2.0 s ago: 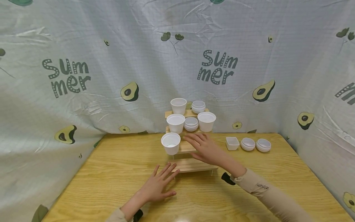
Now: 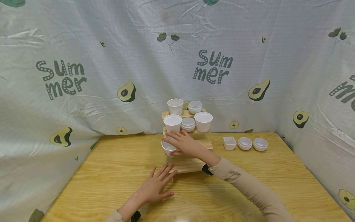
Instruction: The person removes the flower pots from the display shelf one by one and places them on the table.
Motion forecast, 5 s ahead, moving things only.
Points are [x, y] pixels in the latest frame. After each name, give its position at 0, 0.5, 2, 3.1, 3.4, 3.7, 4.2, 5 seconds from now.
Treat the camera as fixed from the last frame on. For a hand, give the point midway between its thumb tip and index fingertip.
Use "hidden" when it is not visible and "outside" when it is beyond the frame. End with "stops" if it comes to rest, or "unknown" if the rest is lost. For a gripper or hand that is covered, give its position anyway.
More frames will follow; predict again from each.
white tapered flower pot: [170, 146] [178, 147] [214, 152] [233, 157] stops
right hand: [163, 147] [171, 150] [206, 154] [226, 157] [226, 156] [226, 155] [226, 153] [205, 123]

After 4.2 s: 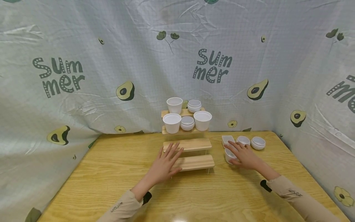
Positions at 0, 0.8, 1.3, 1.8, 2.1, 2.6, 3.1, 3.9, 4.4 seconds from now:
white tapered flower pot: [202, 120] [202, 120] [202, 120] [201, 121] [201, 121] [206, 123] [212, 130] [234, 149] [252, 154]
right hand: [225, 152] [205, 122] [195, 118] [192, 120] [192, 119] [198, 122] [204, 129] [225, 148] [241, 152]

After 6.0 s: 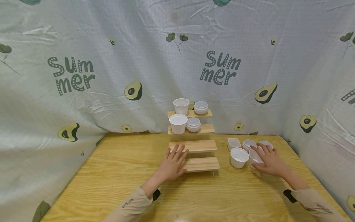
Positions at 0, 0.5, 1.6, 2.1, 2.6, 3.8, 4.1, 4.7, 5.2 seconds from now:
small round white ribbed pot: [194, 125] [194, 125] [194, 125] [192, 125] [192, 125] [206, 137] [213, 142] [228, 149] [240, 156]
right hand: [249, 156] [232, 144] [193, 127] [186, 125] [185, 124] [200, 137] [206, 142] [220, 149] [233, 156]

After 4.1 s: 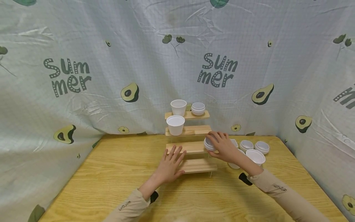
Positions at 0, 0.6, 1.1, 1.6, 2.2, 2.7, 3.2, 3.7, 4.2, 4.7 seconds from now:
small round white ribbed pot: [211, 144] [225, 150] [237, 156] [253, 159] [274, 158] [276, 158] [271, 158] stops
right hand: [204, 144] [217, 151] [230, 157] [245, 159] [266, 157] [269, 158] [263, 158] [261, 159] [261, 159] [269, 156]

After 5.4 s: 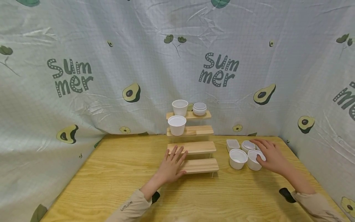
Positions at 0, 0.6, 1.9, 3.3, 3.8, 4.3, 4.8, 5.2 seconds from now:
white tapered flower pot: [177, 125] [177, 125] [177, 125] [176, 126] [176, 127] [177, 127] [181, 128] [186, 129]
right hand: [251, 148] [231, 141] [188, 127] [168, 124] [168, 125] [169, 126] [173, 127] [178, 128]

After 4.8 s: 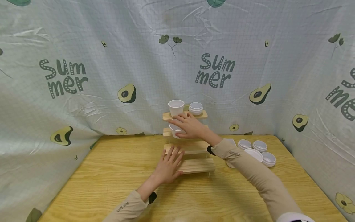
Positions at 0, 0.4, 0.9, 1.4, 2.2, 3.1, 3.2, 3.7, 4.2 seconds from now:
white tapered flower pot: [177, 129] [183, 130] [187, 135] [196, 141] [215, 155] [236, 177] [236, 178] stops
right hand: [169, 128] [175, 129] [179, 134] [187, 139] [207, 152] [226, 175] stops

